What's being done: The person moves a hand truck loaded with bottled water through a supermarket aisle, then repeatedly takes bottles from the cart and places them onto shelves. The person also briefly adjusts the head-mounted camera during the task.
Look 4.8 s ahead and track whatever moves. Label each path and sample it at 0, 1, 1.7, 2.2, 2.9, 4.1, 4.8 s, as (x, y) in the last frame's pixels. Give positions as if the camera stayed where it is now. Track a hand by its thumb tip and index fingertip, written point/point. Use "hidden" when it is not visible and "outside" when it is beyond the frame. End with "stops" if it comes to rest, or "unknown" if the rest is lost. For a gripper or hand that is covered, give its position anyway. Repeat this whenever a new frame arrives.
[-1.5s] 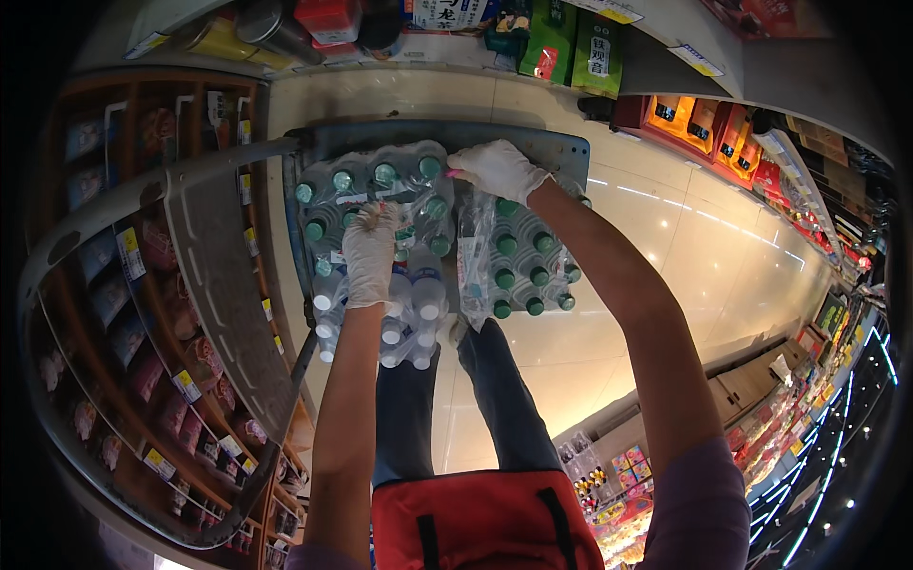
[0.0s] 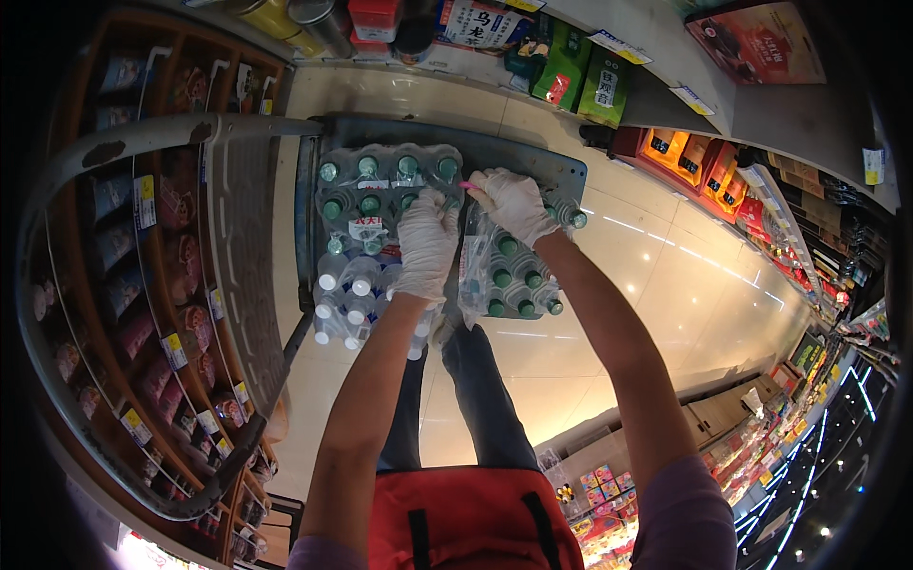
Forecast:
small pink box cutter: (466, 185) (464, 181) (476, 162) (465, 152) hidden hidden hidden
left hand: (448, 211)/(445, 205) (447, 211)/(450, 206) (464, 256)/(468, 254) (383, 238)/(376, 236) (342, 186)/(351, 187) (328, 200)/(335, 193) (326, 212)/(326, 206)
right hand: (472, 192)/(476, 185) (472, 186)/(473, 181) (480, 167)/(476, 156) (455, 158)/(465, 149) (333, 178)/(336, 169) stops

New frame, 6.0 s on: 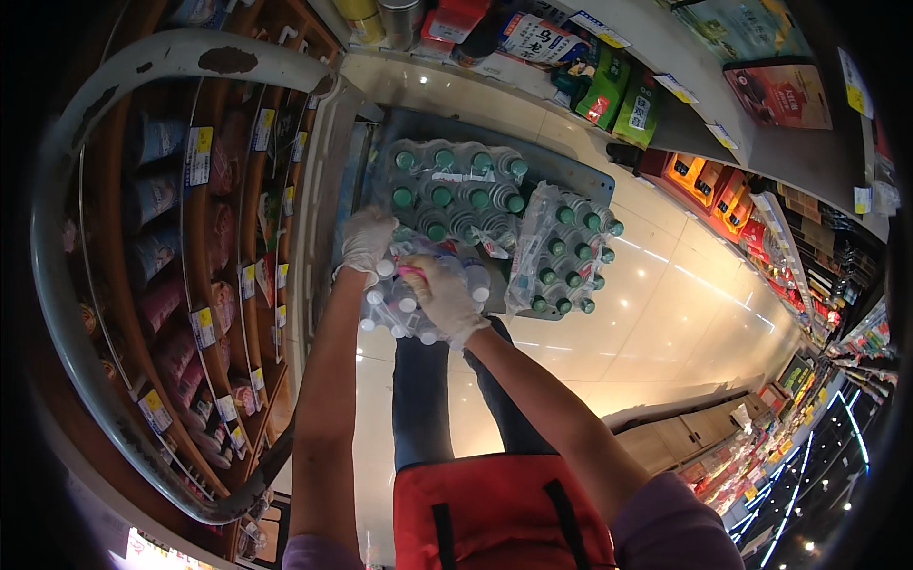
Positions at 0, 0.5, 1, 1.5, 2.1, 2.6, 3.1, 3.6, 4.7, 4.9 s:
pack of white-capped water bottles: (417, 294) (431, 293) (432, 293) (431, 294) (426, 308) (428, 306) (433, 308) (429, 309) stops
small pink box cutter: (409, 271) (496, 275) (491, 259) (448, 294) hidden hidden hidden hidden hidden hidden
left hand: (393, 221)/(383, 221) (389, 225)/(385, 230) (382, 233)/(379, 234) (401, 282)/(364, 281) (392, 283)/(393, 284) (404, 284)/(399, 282) (413, 281)/(405, 275) (408, 278)/(403, 274) (406, 283)/(405, 278) (404, 285)/(403, 277)
right hand: (410, 272)/(412, 258) (495, 275)/(498, 261) (491, 261)/(493, 251) (446, 297)/(453, 287) (366, 249)/(371, 242) (367, 241)/(371, 231) (371, 245)/(370, 237) (387, 259)/(390, 249) (390, 256)/(390, 252) (382, 253)/(384, 247)

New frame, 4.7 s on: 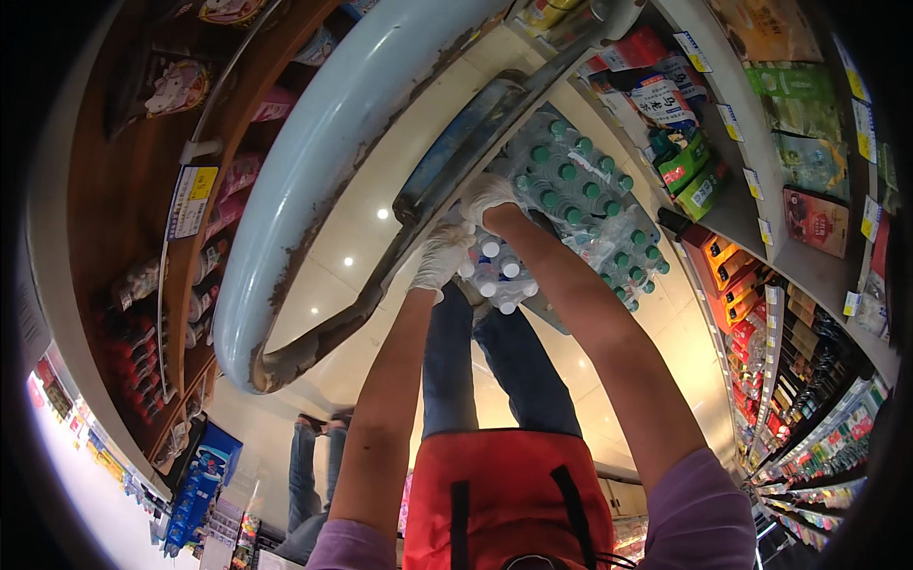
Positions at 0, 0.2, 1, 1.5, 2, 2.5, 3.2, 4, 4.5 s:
pack of white-capped water bottles: (495, 266) (494, 265) (499, 248) (485, 250) (505, 244) (502, 247) (504, 250) stops
small pink box cutter: hidden hidden (552, 284) (524, 312) (531, 287) (520, 277) (527, 274) (557, 445) outside
left hand: (470, 237)/(469, 233) (469, 237)/(469, 230) (451, 242)/(430, 229) (426, 233)/(427, 218) (509, 293)/(503, 279) (501, 279)/(500, 276) (498, 288)/(497, 284) (444, 373)/(448, 348) outside/(538, 564)
right hand: (472, 205)/(471, 202) (466, 199)/(468, 195) (541, 272)/(541, 272) (525, 311)/(527, 304) (530, 289)/(533, 286) (520, 283)/(525, 278) (529, 283)/(530, 277) (558, 449)/(558, 440) outside

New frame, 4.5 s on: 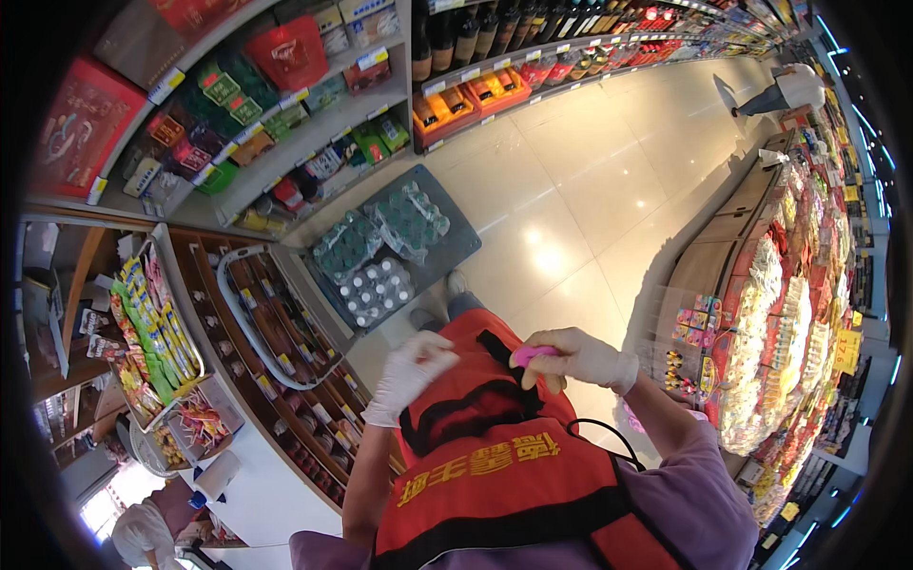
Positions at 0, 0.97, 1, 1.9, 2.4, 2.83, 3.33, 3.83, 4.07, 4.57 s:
blue-grey platform hand truck: (392, 249) (392, 249) (386, 246) (394, 240) (416, 224) (455, 205) (499, 190) (542, 172) (560, 164) (589, 150)
pack of white-capped water bottles: (377, 291) (377, 291) (377, 291) (377, 281) (403, 255) (455, 231) (523, 212) (583, 187) (606, 174) (637, 154)
pack of green-capped water bottles: (345, 244) (345, 244) (345, 244) (352, 234) (384, 204) (434, 182) (497, 165) (557, 147) (581, 136) (615, 120)
pack of green-capped water bottles: (409, 219) (409, 219) (409, 219) (417, 213) (450, 198) (490, 180) (538, 160) (578, 144) (597, 137) (621, 123)
left hand: (450, 361)/(445, 350) (366, 337)/(348, 328) (342, 337)/(322, 329) (278, 284)/(265, 295) (303, 254)/(288, 251) (364, 219)/(340, 207) (459, 193)/(441, 191) (543, 171)/(523, 164) (572, 156)/(555, 153) (611, 143)/(594, 141)
right hand: (532, 362)/(520, 362) (590, 335)/(590, 329) (591, 328)/(590, 323) (534, 379)/(530, 383) (529, 403)/(525, 404) (527, 416)/(521, 417) (599, 393)/(592, 393) (655, 336)/(650, 336) (672, 332)/(668, 333) (738, 272)/(737, 271)

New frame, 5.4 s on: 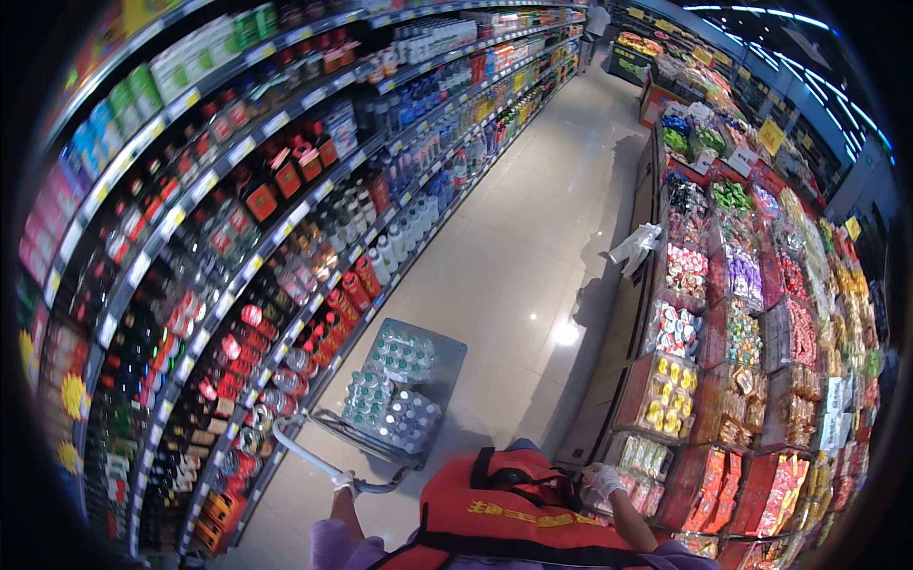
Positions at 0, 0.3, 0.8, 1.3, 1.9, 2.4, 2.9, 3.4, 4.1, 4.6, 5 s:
blue-grey platform hand truck: (404, 392) (412, 361) (428, 318) (449, 273) (474, 243) (481, 235) (480, 233) (486, 227) (474, 236) stops
pack of white-capped water bottles: (409, 420) (424, 383) (444, 329) (465, 269) (492, 236) (505, 224) (505, 223) (507, 216) (492, 228) (491, 238) (491, 238)
pack of green-capped water bottles: (368, 400) (383, 362) (406, 309) (433, 248) (462, 219) (474, 208) (475, 207) (478, 199) (463, 209) (460, 221) (460, 221)
pack of green-capped water bottles: (405, 356) (419, 321) (441, 273) (467, 223) (490, 195) (498, 186) (497, 185) (501, 179) (491, 190) (485, 199) (485, 199)
left hand: (348, 472)/(345, 470) (354, 435)/(350, 438) (367, 377)/(367, 380) (410, 306)/(387, 301) (448, 272)/(423, 271) (451, 250)/(453, 258) (458, 251)/(457, 259) (471, 240)/(463, 254) (450, 262)/(426, 260) (455, 261)/(430, 263) (514, 230)/(502, 235)
right hand: (582, 473)/(581, 473) (603, 419)/(603, 421) (604, 299)/(605, 304) (607, 244)/(608, 250) (626, 209)/(626, 212) (610, 182)/(610, 186) (602, 159)/(603, 163) (612, 185)/(613, 190) (605, 199)/(606, 203) (576, 174)/(574, 178) (580, 140)/(579, 143)

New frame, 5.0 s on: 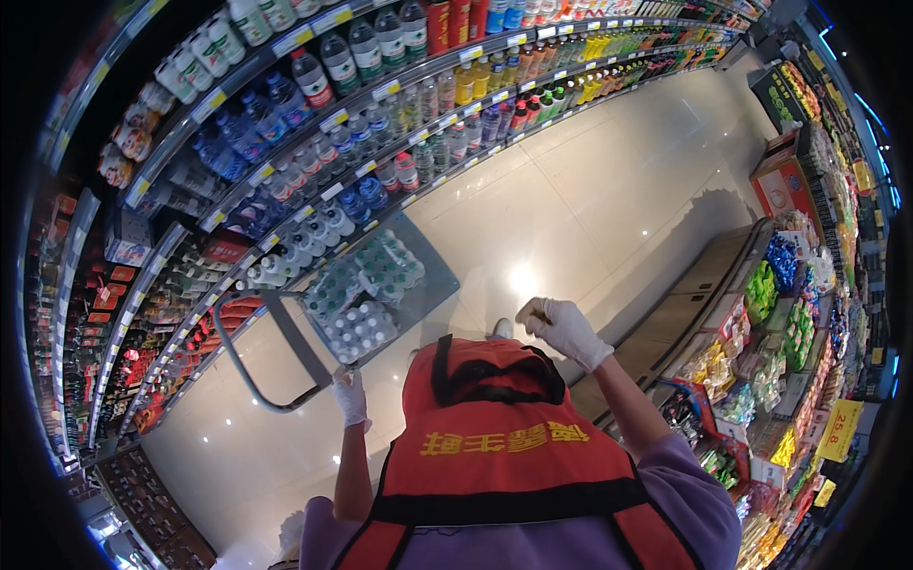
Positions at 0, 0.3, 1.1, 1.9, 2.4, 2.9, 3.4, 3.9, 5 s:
dark-framed eyeglasses: hidden hidden hidden hidden (577, 137) (583, 143) (560, 150) (556, 144) (717, 46)
left hand: (356, 371)/(342, 366) (415, 370)/(409, 368) (447, 251)/(446, 244) (508, 227)/(502, 224) (518, 195)/(511, 187) (579, 158)/(557, 147) (595, 187)/(572, 153) (542, 165)/(537, 145) (760, 99)/(765, 87)
right hand: (526, 323)/(524, 322) (587, 322)/(590, 319) (566, 245)/(559, 237) (586, 161)/(583, 155) (585, 135)/(584, 133) (569, 128)/(579, 138) (553, 151)/(548, 164) (564, 125)/(554, 147) (737, 56)/(729, 44)

